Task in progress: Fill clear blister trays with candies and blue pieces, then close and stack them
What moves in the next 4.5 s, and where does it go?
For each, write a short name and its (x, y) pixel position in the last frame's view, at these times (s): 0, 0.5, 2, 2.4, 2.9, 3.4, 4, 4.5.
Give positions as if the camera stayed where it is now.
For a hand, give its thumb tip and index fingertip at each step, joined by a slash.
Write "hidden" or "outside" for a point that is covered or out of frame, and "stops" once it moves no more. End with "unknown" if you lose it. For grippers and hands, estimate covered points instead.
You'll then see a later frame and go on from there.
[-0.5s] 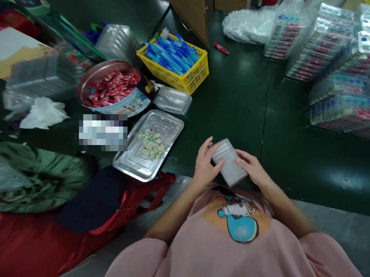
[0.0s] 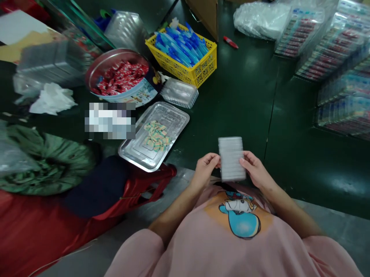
stack of clear blister trays: (231, 158) (234, 164) (208, 164) (209, 163) (208, 162) (203, 165) stops
clear blister tray: hidden hidden (213, 129) (202, 112) (202, 112) (202, 112) (207, 96) (210, 85)
clear blister tray: hidden hidden hidden hidden hidden (208, 138) (207, 120) (201, 104)
left hand: (219, 157)/(220, 160) (233, 154)/(238, 153) (202, 169)/(211, 162) (204, 166)/(212, 158) (204, 166)/(212, 159) (199, 168)/(206, 161) stops
right hand: (240, 159)/(239, 157) (249, 162)/(242, 159) (225, 123)/(222, 122) (215, 146)/(215, 147) (214, 154)/(215, 156) (219, 128)/(215, 130) (214, 139)/(206, 132) (207, 158)/(210, 160)

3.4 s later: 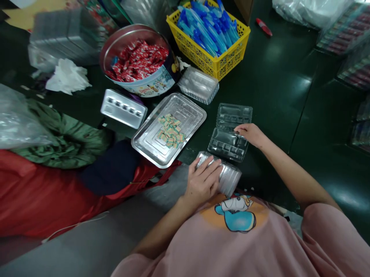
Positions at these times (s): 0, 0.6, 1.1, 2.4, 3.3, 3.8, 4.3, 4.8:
stack of clear blister trays: (220, 174) (221, 173) (220, 174) (221, 177) (214, 184) (216, 180) (215, 180) (214, 183)
clear blister tray: (234, 117) (240, 100) (259, 78) stops
clear blister tray: (228, 144) (230, 124) (250, 102) stops
clear blister tray: hidden hidden hidden hidden (216, 152) (218, 139) (215, 146) (215, 146)
left hand: (215, 176)/(224, 169) (215, 176)/(225, 170) (216, 176)/(226, 169) (215, 178)/(225, 171) (214, 185)/(218, 179) (213, 180)/(219, 175) (214, 182)/(220, 175) (212, 184)/(218, 178)
right hand: (239, 131)/(234, 132) (231, 141)/(223, 133) (226, 168)/(228, 169) (223, 154)/(221, 154) (226, 141)/(220, 143) (229, 128)/(227, 127) (219, 172)/(221, 174) (220, 166)/(224, 165)

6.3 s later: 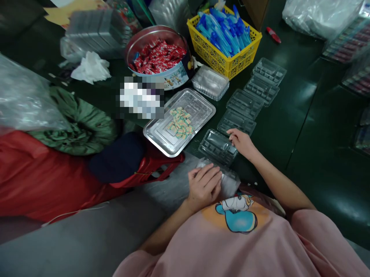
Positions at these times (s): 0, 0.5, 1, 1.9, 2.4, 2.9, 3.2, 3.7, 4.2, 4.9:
stack of clear blister trays: (219, 178) (221, 175) (222, 170) (223, 169) (222, 181) (208, 183) (208, 186) (244, 193) (270, 165) (268, 166)
clear blister tray: (236, 125) (236, 125) (236, 125) (236, 125) (236, 125) (236, 125) (236, 125) (236, 125) (236, 125) (244, 102)
clear blister tray: (219, 147) (218, 142) (222, 128) (225, 123) stops
clear blister tray: hidden hidden hidden hidden (228, 146) (211, 151) (210, 154) (212, 141) stops
left hand: (218, 180)/(223, 176) (221, 174)/(226, 170) (223, 171)/(226, 163) (222, 171)/(227, 164) (215, 180)/(230, 172) (205, 187)/(216, 172) (201, 188)/(216, 176) (238, 192)/(256, 181) (264, 166)/(279, 162) (266, 168)/(279, 164)
right hand: (230, 136)/(226, 135) (224, 158)/(221, 146) (225, 143)/(224, 132) (226, 161)/(228, 163) (237, 142)/(237, 146) (224, 142)/(220, 137) (216, 169)/(211, 158) (250, 159)/(245, 159) (287, 156)/(280, 156) (255, 116)/(255, 106)

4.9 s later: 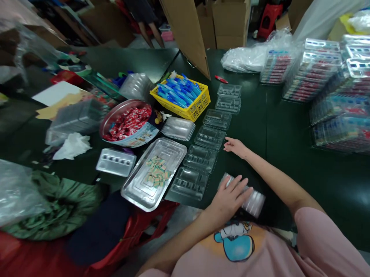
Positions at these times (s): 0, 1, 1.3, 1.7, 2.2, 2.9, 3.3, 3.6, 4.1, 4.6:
stack of clear blister trays: (242, 195) (241, 190) (240, 187) (241, 186) (243, 186) (246, 181) (246, 180) (245, 182) (241, 194) (243, 190)
clear blister tray: hidden hidden hidden hidden hidden (251, 145) (255, 143) (255, 143) (255, 143) (254, 131)
clear blister tray: hidden hidden hidden hidden hidden hidden hidden hidden (243, 170) (246, 150)
left hand: (240, 198)/(251, 190) (243, 196)/(251, 188) (244, 196)/(250, 185) (240, 192)/(250, 183) (238, 190)/(250, 182) (242, 183)/(253, 177) (242, 186)/(253, 179) (242, 187)/(252, 181) (237, 200)/(248, 188) (239, 196)/(249, 187)
right hand: (226, 145)/(224, 136) (234, 108)/(234, 100) (234, 101)/(236, 92) (238, 124)/(236, 121) (254, 184)/(255, 183) (259, 136)/(259, 137) (256, 178)/(256, 179) (254, 178)/(256, 180) (255, 158)/(253, 160) (250, 165)/(241, 157)

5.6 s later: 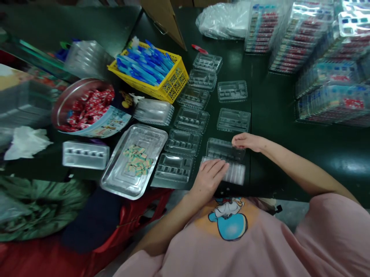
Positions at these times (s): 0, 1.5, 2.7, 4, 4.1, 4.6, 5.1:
stack of clear blister trays: (223, 171) (216, 204) (219, 186) (218, 158) (218, 161) (221, 185) (219, 201)
clear blister tray: (232, 91) (232, 91) (232, 68) (234, 62) stops
clear blister tray: (234, 121) (234, 121) (235, 86) (229, 78) stops
clear blister tray: (225, 151) (227, 147) (228, 104) (228, 98) stops
clear blister tray: hidden (223, 174) (223, 125) (224, 119) stops
left hand: (222, 175)/(230, 166) (211, 204)/(219, 193) (214, 186)/(223, 175) (213, 161)/(222, 153) (215, 166)/(225, 157) (218, 191)/(228, 183) (214, 204)/(225, 195)
right hand: (232, 144)/(234, 147) (233, 164)/(232, 160) (227, 135)/(226, 119) (231, 80)/(231, 81) (226, 111)/(225, 115) (229, 181)/(233, 179) (230, 144)/(232, 147)

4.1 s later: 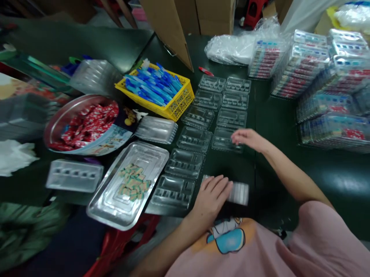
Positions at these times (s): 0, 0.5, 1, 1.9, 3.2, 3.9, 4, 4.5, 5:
stack of clear blister trays: (226, 190) (229, 218) (226, 238) (213, 236) (224, 245) (220, 261) (221, 258) (226, 254) (257, 252)
clear blister tray: hidden hidden (227, 177) (227, 168) stops
clear blister tray: hidden hidden hidden hidden hidden (215, 205) (213, 209) (217, 191) (218, 189)
left hand: (222, 195)/(233, 185) (225, 225)/(237, 216) (220, 242)/(233, 230) (210, 243)/(219, 229) (220, 252)/(233, 241) (216, 265)/(227, 252) (217, 263)/(228, 251) (222, 259)/(234, 247) (253, 253)/(266, 246)
right hand: (234, 136)/(232, 138) (238, 215)/(241, 211) (236, 167)/(238, 170) (201, 138)/(199, 128) (233, 242)/(237, 234) (233, 209)/(229, 198) (231, 217)/(227, 204) (233, 206)/(229, 193) (254, 195)/(249, 184)

